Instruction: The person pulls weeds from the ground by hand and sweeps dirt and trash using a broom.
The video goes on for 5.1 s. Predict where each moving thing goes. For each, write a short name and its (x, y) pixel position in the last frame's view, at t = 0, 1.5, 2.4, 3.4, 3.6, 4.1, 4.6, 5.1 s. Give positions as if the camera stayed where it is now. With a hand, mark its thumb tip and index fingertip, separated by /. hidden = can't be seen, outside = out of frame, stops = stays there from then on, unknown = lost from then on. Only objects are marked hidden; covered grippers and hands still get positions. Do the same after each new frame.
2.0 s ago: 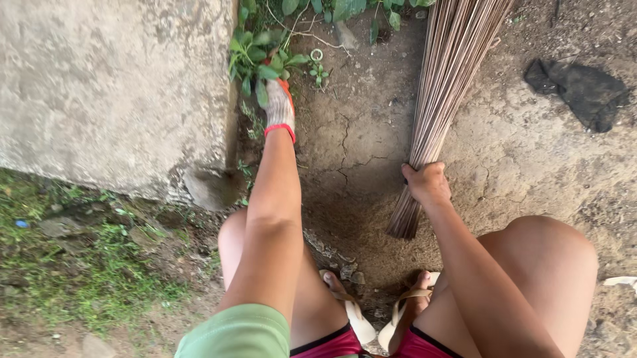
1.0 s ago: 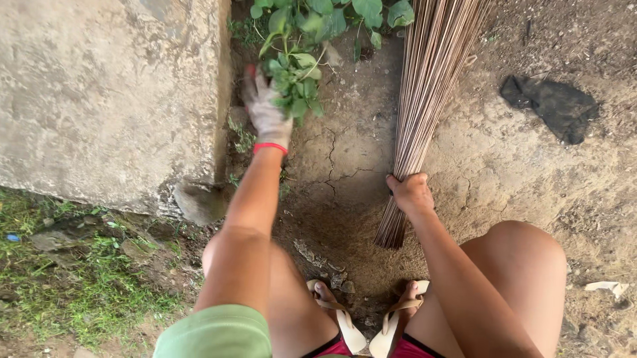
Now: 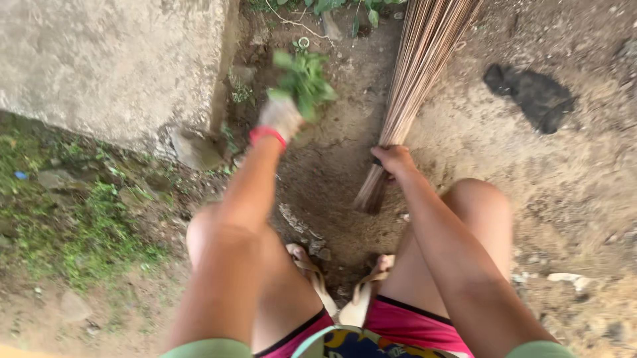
stick broom: (414, 80) (429, 54) (424, 59) (424, 52) (424, 52) (412, 58) (430, 64) hidden
bunch of broad-leaved weeds: (302, 80) outside outside outside outside outside outside (549, 222)
left hand: (295, 109)/(292, 98) outside outside outside outside outside (350, 4)/(350, 10) (383, 187)/(386, 193)
right hand: (374, 148)/(388, 152) (374, 150)/(399, 161) (372, 148)/(397, 160) (390, 156)/(390, 169) (388, 161)/(391, 170) (384, 153)/(385, 166) (383, 148)/(395, 151) unknown

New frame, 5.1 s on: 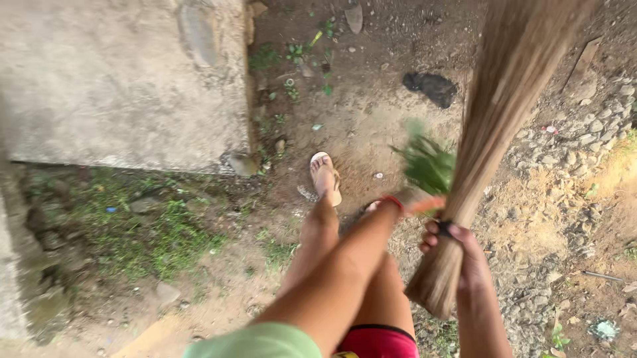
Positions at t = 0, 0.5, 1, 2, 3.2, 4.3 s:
stick broom: (493, 124) (295, 198) (276, 199) outside outside (150, 42)
bunch of broad-leaved weeds: (428, 164) (483, 214) stops
left hand: (354, 166)/(357, 168) (277, 193)/(276, 193) (173, 159)/(183, 156) (25, 111)/(57, 102) (71, 115)/(78, 125) (145, 98)/(149, 99)
right hand: (447, 226)/(437, 213) (321, 247)/(314, 255) (262, 237)/(258, 236) outside (66, 14)/(101, 22) (122, 86)/(124, 86)

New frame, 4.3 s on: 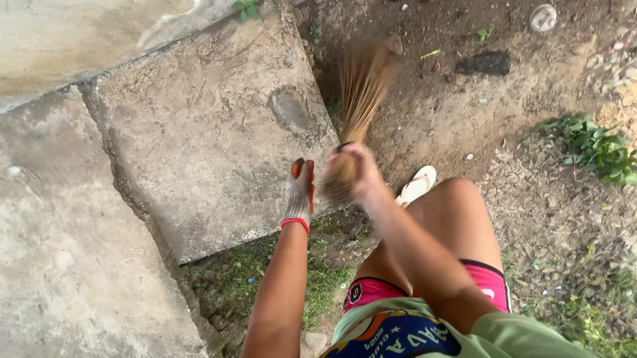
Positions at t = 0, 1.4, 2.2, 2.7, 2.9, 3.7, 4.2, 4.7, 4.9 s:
stick broom: (358, 109) (587, 85) outside outside outside outside outside outside outside
bunch of broad-leaved weeds: (595, 147) (595, 147) outside outside outside hidden hidden hidden hidden
crumpled black plastic scrap: (485, 64) outside outside stops
left hand: (306, 162)/(304, 163) (397, 99)/(378, 92) (550, 52)/(513, 40) (562, 51)/(531, 31) (552, 26)/(523, 8) outside outside outside outside
right hand: (349, 144)/(342, 146) (538, 103)/(520, 106) outside/(624, 179) outside outside outside outside outside outside

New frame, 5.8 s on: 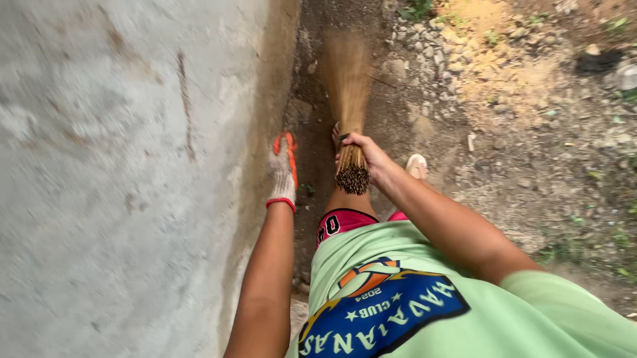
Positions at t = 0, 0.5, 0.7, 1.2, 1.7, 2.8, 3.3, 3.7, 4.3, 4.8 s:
stick broom: (349, 107) (303, 86) (364, 77) (357, 65) (422, 84) outside outside outside outside outside
left hand: (285, 141)/(285, 136) (260, 86)/(261, 81) (268, 70)/(268, 70) (271, 58)/(275, 57) (305, 40)/(306, 39) outside outside outside outside outside
right hand: (348, 140)/(342, 143) (302, 115)/(296, 120) (372, 103)/(363, 111) (378, 101)/(372, 104) (390, 119)/(386, 121) (465, 25)/(456, 34) (451, 6)/(444, 15) outside outside/(478, 2) outside

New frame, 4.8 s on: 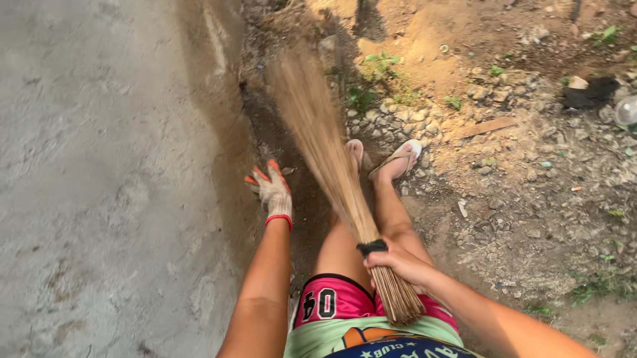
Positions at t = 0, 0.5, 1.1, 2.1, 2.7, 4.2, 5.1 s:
stick broom: (335, 174) (347, 77) (451, 112) (489, 66) (458, 78) (420, 66) (419, 64)
bunch of small fine-leaved weeds: (373, 85) (373, 85) (373, 85) (373, 85) (402, 72) (385, 66) (396, 64)
left hand: (272, 165)/(252, 167) (258, 178)/(243, 177) (286, 154)/(265, 151) (380, 85)/(374, 80) (394, 96)/(398, 87) (374, 67)/(374, 71) (373, 68)/(383, 55)
right hand: (370, 255)/(365, 246) (377, 106)/(367, 119) (478, 153)/(460, 161) (482, 101)/(482, 98) (451, 114)/(467, 100) (412, 99)/(426, 90) (411, 99)/(427, 90)

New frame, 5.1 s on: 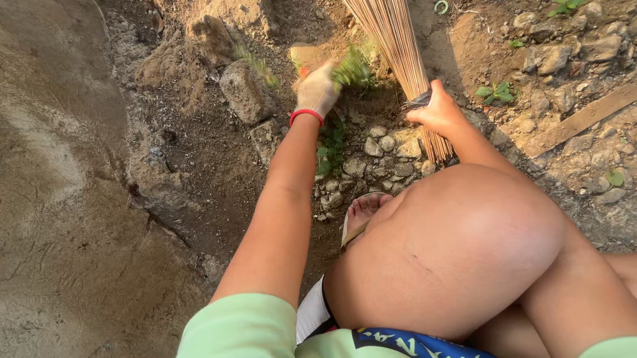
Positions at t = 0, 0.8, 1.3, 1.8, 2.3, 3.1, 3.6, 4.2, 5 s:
bunch of small fine-leaved weeds: (351, 70) (350, 89) (343, 63) (338, 80) (304, 87) (354, 50) (352, 42) (349, 129) (330, 180)
left hand: (321, 89)/(331, 62) (358, 122)/(345, 103) (344, 95)/(340, 68) (317, 113)/(309, 89) (304, 107)/(293, 117) (342, 76)/(340, 71) (346, 68)/(337, 63) (355, 157)/(326, 135) (326, 178)/(327, 179)

